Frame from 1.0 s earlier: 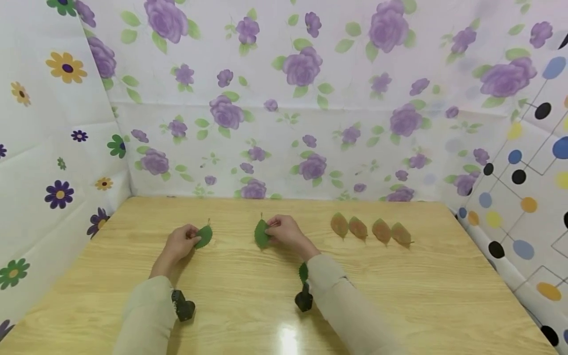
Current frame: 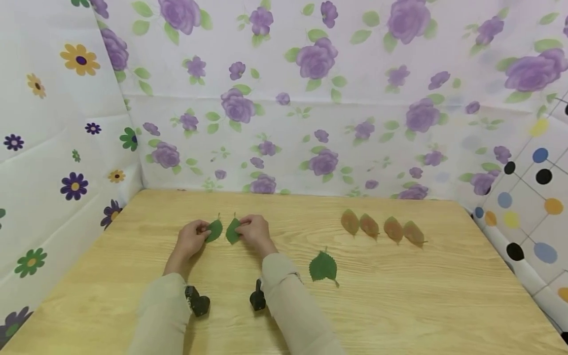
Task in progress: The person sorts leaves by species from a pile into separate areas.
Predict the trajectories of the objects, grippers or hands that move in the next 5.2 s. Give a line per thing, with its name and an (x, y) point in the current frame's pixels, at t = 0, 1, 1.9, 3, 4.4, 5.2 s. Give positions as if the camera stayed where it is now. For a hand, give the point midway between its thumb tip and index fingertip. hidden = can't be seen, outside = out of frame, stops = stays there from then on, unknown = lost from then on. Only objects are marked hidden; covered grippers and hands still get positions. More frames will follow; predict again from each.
left hand: (209, 228) (209, 227) (208, 228) (208, 228) (201, 220) (291, 247)
right hand: (236, 225) (231, 226) (233, 224) (256, 218) (325, 270) (324, 271)

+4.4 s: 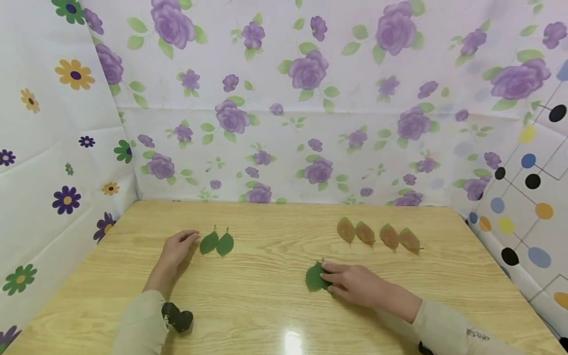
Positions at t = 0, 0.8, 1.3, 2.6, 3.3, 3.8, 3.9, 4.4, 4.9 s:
green leaf: (314, 277) (314, 277) (315, 276) (306, 270) (287, 257) (258, 242) (254, 241) (243, 241) (241, 242)
left hand: (196, 230) (287, 256) (309, 268) (300, 260) (280, 247) (252, 235) (247, 234) (236, 235) (236, 238)

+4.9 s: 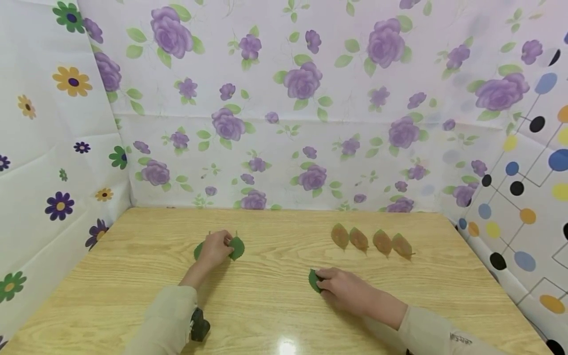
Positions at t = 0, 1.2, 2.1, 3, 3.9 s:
green leaf: (315, 281) (315, 272) (281, 249) (263, 244) hidden
right hand: (316, 286) (313, 264) (282, 242) (266, 238) unknown

